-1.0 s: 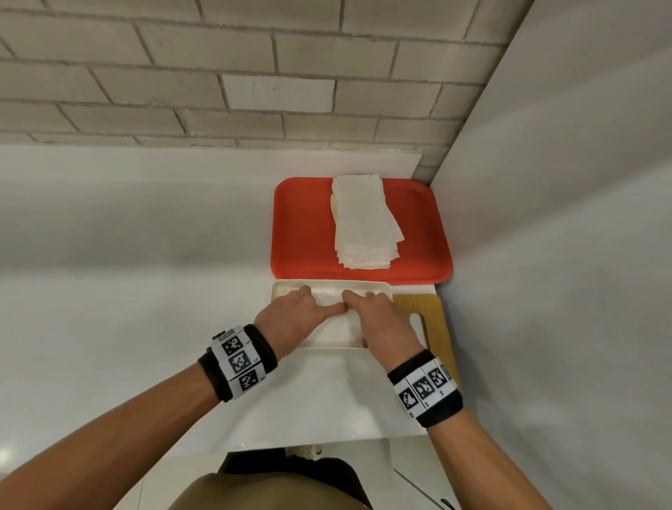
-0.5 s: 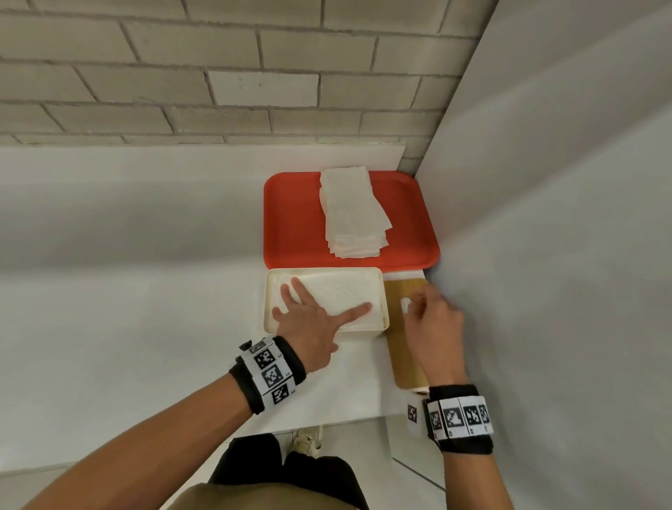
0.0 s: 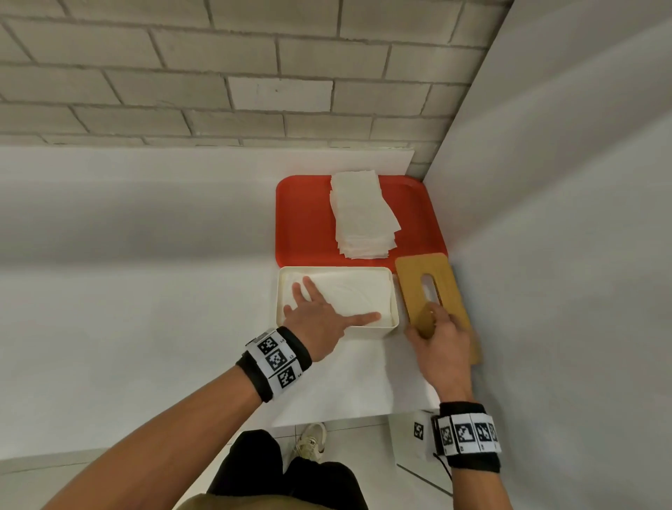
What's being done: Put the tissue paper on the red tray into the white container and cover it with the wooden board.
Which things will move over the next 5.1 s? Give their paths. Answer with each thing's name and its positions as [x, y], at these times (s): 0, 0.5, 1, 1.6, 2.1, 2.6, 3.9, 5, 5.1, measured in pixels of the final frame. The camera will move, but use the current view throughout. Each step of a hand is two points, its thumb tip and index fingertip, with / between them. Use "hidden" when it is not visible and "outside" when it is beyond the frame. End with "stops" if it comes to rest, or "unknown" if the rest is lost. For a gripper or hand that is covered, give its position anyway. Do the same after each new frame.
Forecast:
slotted wooden board: [437, 307] [330, 293] [331, 296] [339, 295] stops
white tissue paper: [339, 295] [330, 291] stops
left hand: [333, 323]/[377, 305] [301, 376]/[319, 327] [316, 343]/[312, 255] [347, 335]/[318, 258] [347, 326]/[316, 259] [342, 327]/[314, 258] [337, 317]/[312, 261] [341, 328]/[312, 260] [341, 328]/[312, 260]
right hand: [409, 325]/[429, 304] [340, 325]/[329, 290] [354, 345]/[343, 257] [347, 286]/[368, 249] [355, 280]/[379, 251] [338, 290]/[367, 290] [343, 291]/[354, 295] [341, 284]/[353, 276] [341, 284]/[349, 285]

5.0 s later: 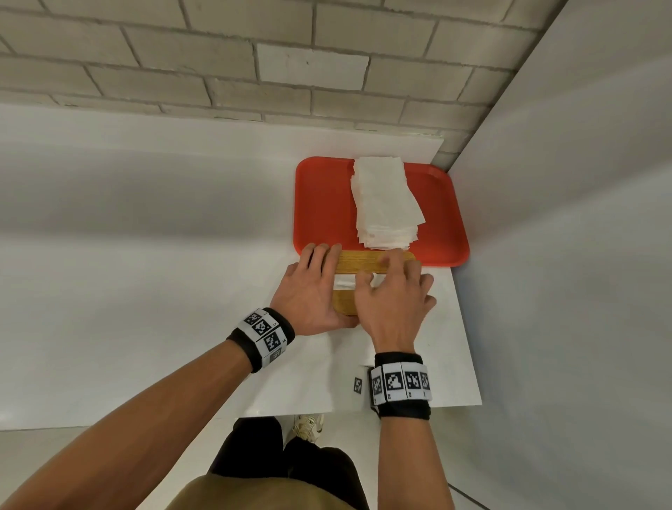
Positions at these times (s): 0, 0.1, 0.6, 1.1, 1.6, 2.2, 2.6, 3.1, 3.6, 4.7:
white tissue paper: [353, 282] [353, 282] [362, 280] [360, 281] [362, 276] [360, 278] [359, 277] [362, 274] stops
left hand: [363, 322]/[335, 249] [363, 322]/[334, 249] [368, 320]/[338, 248] [367, 319]/[338, 248] [348, 268]/[369, 263] [345, 276]/[351, 276] [339, 268]/[338, 271] [335, 273]/[332, 267] [332, 266]/[337, 276] [342, 269]/[333, 256]
right hand: [366, 277]/[378, 270] [365, 277]/[372, 278] [366, 286]/[372, 282] [381, 284]/[389, 280] [380, 274]/[383, 275] [391, 264]/[384, 273] [395, 263]/[385, 272] [389, 281]/[392, 274] [392, 253]/[393, 269] [398, 265]/[402, 256]

